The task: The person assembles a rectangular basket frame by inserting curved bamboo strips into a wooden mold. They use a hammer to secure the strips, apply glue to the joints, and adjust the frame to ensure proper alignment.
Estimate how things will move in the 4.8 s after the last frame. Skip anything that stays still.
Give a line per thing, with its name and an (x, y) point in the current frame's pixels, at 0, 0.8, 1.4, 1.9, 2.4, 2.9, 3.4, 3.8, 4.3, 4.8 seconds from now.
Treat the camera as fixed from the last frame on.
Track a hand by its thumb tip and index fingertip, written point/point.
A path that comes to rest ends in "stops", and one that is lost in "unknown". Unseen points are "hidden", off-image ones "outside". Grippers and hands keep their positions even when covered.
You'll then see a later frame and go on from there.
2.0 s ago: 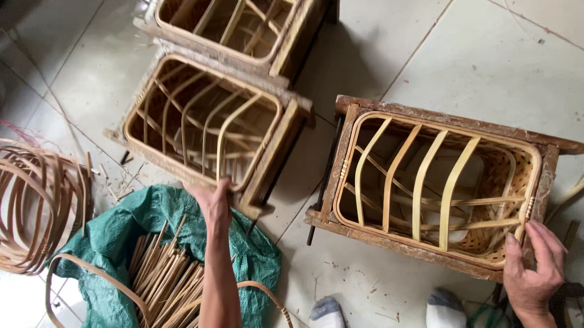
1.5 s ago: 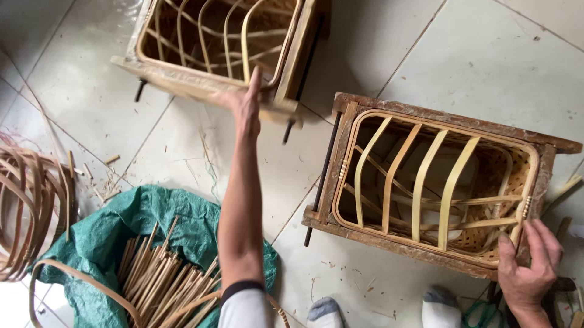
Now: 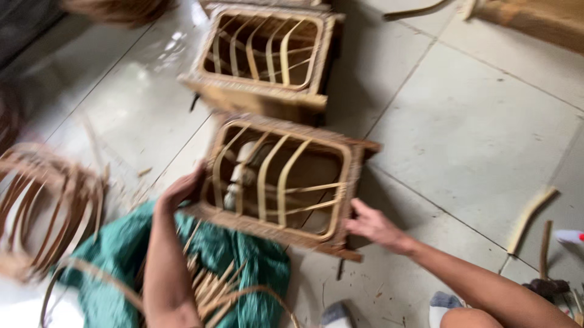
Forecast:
wooden mold with basket frame: (278, 185) (270, 158) (340, 153) (253, 147) (224, 130) (216, 104) stops
wooden mold with basket frame: (269, 5) (269, 5) (269, 5) (269, 5) (269, 5) (269, 5) (269, 5) (269, 5) (269, 5) outside
left hand: (200, 165)/(202, 178) (233, 154)/(223, 141) (406, 208)/(414, 178) (314, 208)/(314, 196) (287, 189)/(286, 184) (378, 143)/(365, 139) (368, 70)/(352, 60) (378, 58)/(361, 45) (399, 3)/outside outside
right hand: (349, 224)/(350, 199) (363, 236)/(361, 221) (528, 316)/(535, 307) (485, 275)/(486, 268) (441, 256)/(439, 246) (458, 128)/(468, 116) (462, 90)/(479, 81) (470, 84)/(489, 71) stops

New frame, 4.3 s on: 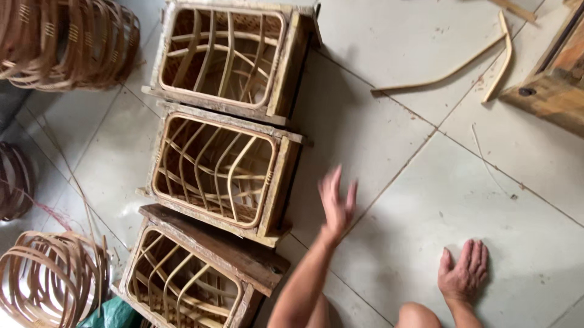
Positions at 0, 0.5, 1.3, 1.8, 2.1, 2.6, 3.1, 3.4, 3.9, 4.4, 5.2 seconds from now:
wooden mold with basket frame: (230, 56) (218, 66) (270, 53) (334, 111) (365, 179) (381, 212) (373, 231) (392, 300) outside outside outside
bunch of curved bamboo strips: (221, 55) (221, 55) (221, 55) (221, 55) (221, 55) (221, 55) (221, 55) (221, 55) (221, 55) (221, 55) outside
left hand: (351, 184)/(335, 168) (280, 100)/(263, 96) (310, 105)/(304, 96) (363, 211)/(347, 202) (368, 285)/(358, 270) (367, 306)/(358, 287) (366, 322)/(355, 305) outside outside outside outside
right hand: (444, 251)/(468, 241) (442, 257)/(467, 247) (437, 260)/(463, 249) (442, 262)/(477, 252) (441, 260)/(462, 236) (434, 292)/(449, 271) (445, 291)/(455, 269) outside outside outside outside

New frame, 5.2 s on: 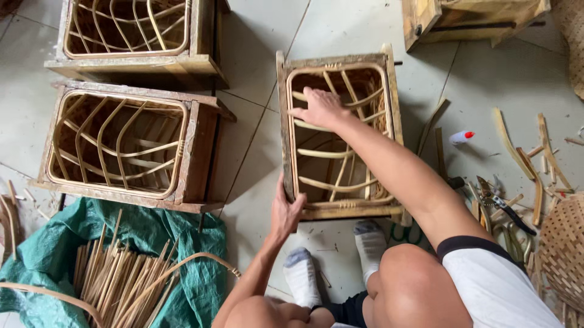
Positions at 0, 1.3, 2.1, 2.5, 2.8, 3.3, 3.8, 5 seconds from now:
wooden mold with basket frame: (339, 135) (344, 132) (354, 126) (348, 130) (343, 127) (347, 121) (339, 139) (337, 134)
bunch of curved bamboo strips: (338, 123) (349, 142) (355, 172) (359, 178) (358, 176) (387, 98) (387, 108) (413, 82)
left hand: (303, 192)/(284, 166) (302, 185)/(276, 161) (304, 182)/(280, 156) (300, 184)/(275, 159) (301, 182)/(274, 158) (310, 183)/(282, 161) (317, 79)/(314, 43) (309, 78)/(308, 52)
right hand: (292, 110)/(305, 102) (296, 151)/(316, 157) (301, 181)/(318, 177) (297, 187)/(321, 185) (294, 182)/(319, 179) (371, 105)/(385, 118) (357, 90)/(352, 92) (380, 70)/(371, 56)

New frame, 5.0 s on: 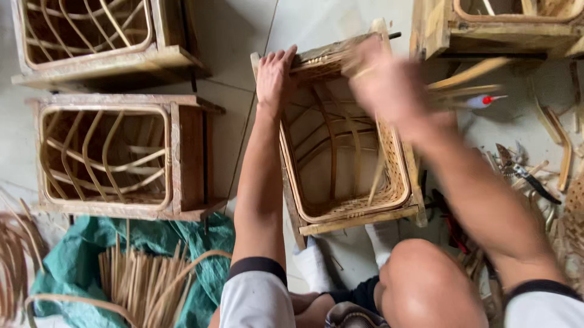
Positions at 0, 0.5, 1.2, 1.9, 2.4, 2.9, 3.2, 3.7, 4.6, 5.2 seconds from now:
wooden mold with basket frame: (339, 141) (339, 148) (336, 137) (344, 134) outside outside outside outside outside hidden
wooden mold with basket frame: (502, 23) (502, 23) (502, 23) (502, 23) (502, 23) (502, 23) (502, 23) (502, 23) (502, 23) outside
bunch of curved bamboo strips: (424, 89) (516, 226) (507, 212) stops
small white glue bottle with red cap: (479, 101) (479, 101) (479, 101) (479, 101) (479, 101) (479, 101) (479, 101) (469, 103) (523, 147) (523, 147)
single bent bamboo strip: hidden hidden hidden (434, 117) (434, 117) (434, 117) (434, 117) (434, 117) (419, 127) (449, 152)
left hand: (300, 80)/(294, 51) (315, 103)/(311, 96) (292, 106)/(255, 75) (278, 105)/(253, 81) outside (323, 1)/outside (303, 134)/(302, 104) (305, 182)/(305, 156) (311, 192)/(313, 165) (320, 192)/(321, 165)
right hand: (382, 76)/(369, 59) (488, 187)/(512, 185) (333, 104)/(332, 93) (390, 226)/(421, 187) (352, 122)/(359, 87) outside (332, 105)/(344, 77) (462, 106)/(496, 92) (400, 135)/(427, 113) (438, 32)/(469, 10)

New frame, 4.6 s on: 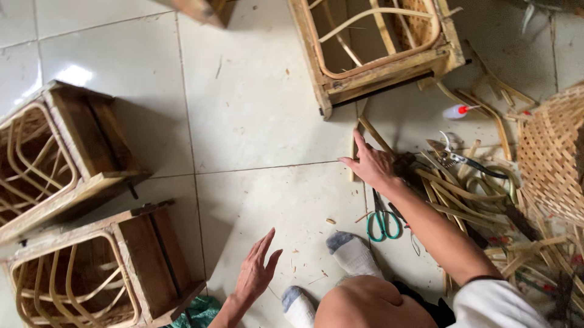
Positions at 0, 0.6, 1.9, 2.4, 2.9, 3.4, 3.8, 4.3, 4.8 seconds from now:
wooden mold with basket frame: (381, 38) (377, 19) (284, 174) (290, 181) (286, 184) (280, 190) (279, 191) (272, 197) (274, 202)
dark-handled hammer: (422, 187) (422, 187) (422, 187) (422, 187) (428, 228) (446, 231) (413, 282) (296, 292) (251, 310)
single bent bamboo strip: (354, 153) (380, 175) (380, 175) (380, 175) hidden hidden hidden hidden hidden
left hand: (281, 254)/(272, 229) (286, 254)/(277, 229) (267, 244)/(247, 231) (268, 257)/(273, 241) (267, 265)/(278, 245) (264, 265)/(272, 247) (261, 268)/(272, 247) (257, 267)/(266, 247) (243, 272)/(234, 256)
right hand: (345, 162)/(360, 133) (320, 81)/(337, 54) (365, 230)/(363, 209) (431, 232)/(439, 220) (417, 208)/(425, 190) (441, 208)/(446, 201) (427, 236)/(426, 235) (327, 251)/(320, 232) (297, 266)/(280, 245)

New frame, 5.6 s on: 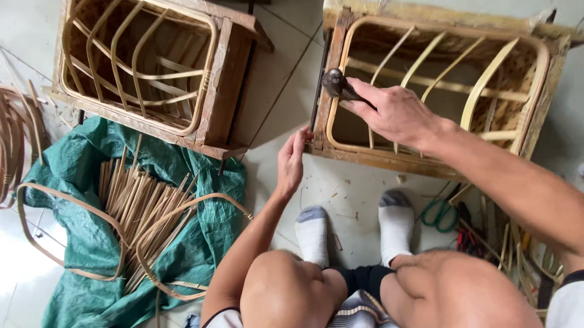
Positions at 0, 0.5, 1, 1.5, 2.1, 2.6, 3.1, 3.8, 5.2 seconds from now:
wooden mold with basket frame: (438, 91) (433, 91) (444, 96) (444, 95) (456, 97) (455, 94) (452, 96) (450, 94) (424, 101)
dark-handled hammer: (367, 100) (367, 74) (479, 65) (564, 78) outside (567, 236) (513, 221) (452, 207) (509, 279)
left hand: (300, 132)/(309, 125) (330, 123)/(321, 105) (369, 169)/(363, 137) (368, 166)/(362, 143) (367, 166)/(374, 141) (353, 159)/(381, 149) (349, 160)/(378, 150) (368, 164)/(368, 138) (385, 45)/(369, 26)
right hand: (351, 106)/(347, 83) (353, 75)/(351, 54) (448, 8)/(433, 18) (546, 11)/(524, 21) outside/(582, 96) (558, 201)/(548, 197) (496, 210)/(504, 189) (433, 207)/(443, 180) (450, 235)/(457, 220)

